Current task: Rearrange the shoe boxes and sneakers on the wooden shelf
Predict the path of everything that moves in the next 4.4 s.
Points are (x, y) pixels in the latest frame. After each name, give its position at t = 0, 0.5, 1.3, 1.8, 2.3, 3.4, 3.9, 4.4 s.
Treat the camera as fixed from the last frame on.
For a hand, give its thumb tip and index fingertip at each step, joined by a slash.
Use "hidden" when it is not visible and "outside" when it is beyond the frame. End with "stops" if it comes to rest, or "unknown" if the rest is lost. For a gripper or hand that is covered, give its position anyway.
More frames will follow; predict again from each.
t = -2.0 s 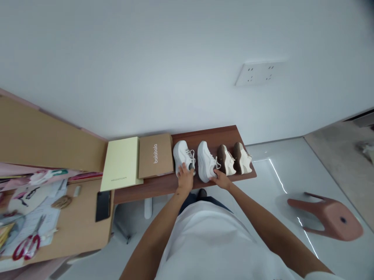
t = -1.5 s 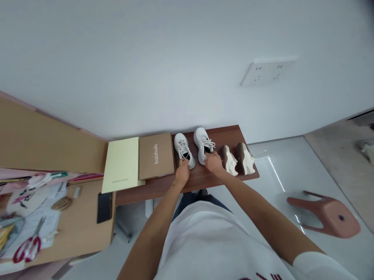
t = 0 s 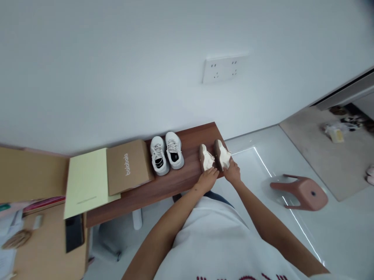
small cream sneaker: (206, 158) (196, 155) (192, 141) (191, 141) (192, 141) (193, 140) (205, 140) (202, 140)
small cream sneaker: (223, 155) (212, 151) (204, 138) (203, 138) (204, 139) (203, 139) (217, 140) (218, 142)
left hand: (212, 178)/(218, 173) (198, 170)/(201, 161) (195, 154)/(198, 152) (194, 155)/(196, 151) (195, 155)/(197, 154) (200, 157)/(195, 151) (205, 151)/(204, 150) (190, 163)/(184, 158)
right hand: (225, 168)/(229, 160) (213, 166)/(213, 160) (206, 151)/(206, 150) (207, 151)/(206, 150) (207, 151)/(205, 151) (205, 154)/(206, 148) (222, 146)/(221, 147) (212, 163)/(210, 162)

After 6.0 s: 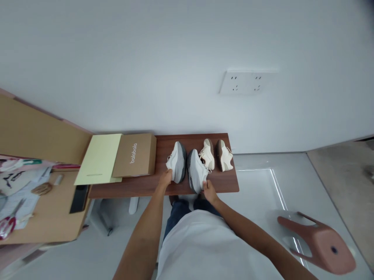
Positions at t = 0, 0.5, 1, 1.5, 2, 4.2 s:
white sneaker: (197, 170) (197, 164) (198, 157) stops
brown balabala shoe box: (134, 155) (134, 155) (134, 155) (134, 155) (141, 152) (148, 159)

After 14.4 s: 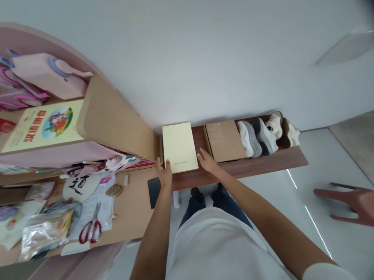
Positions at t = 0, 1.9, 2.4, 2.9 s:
brown balabala shoe box: (225, 141) (215, 136) (213, 136) (220, 136)
left hand: (169, 160)/(162, 157) (211, 145)/(205, 141) (215, 149)/(206, 143) unknown
right hand: (196, 153)/(199, 148) (227, 140)/(224, 138) (223, 144)/(221, 139) (231, 145)/(228, 138)

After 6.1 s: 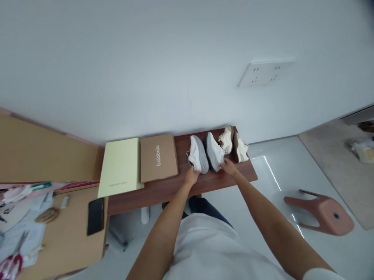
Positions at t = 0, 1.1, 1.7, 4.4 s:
white sneaker: (214, 152) (204, 147) (202, 145) (201, 148)
small cream sneaker: (226, 140) (226, 140) (226, 140) (216, 139)
small cream sneaker: (241, 147) (241, 147) (241, 147) (227, 138)
right hand: (219, 165)/(220, 161) (203, 161)/(205, 159) (202, 161)/(202, 159) (230, 150)/(227, 147)

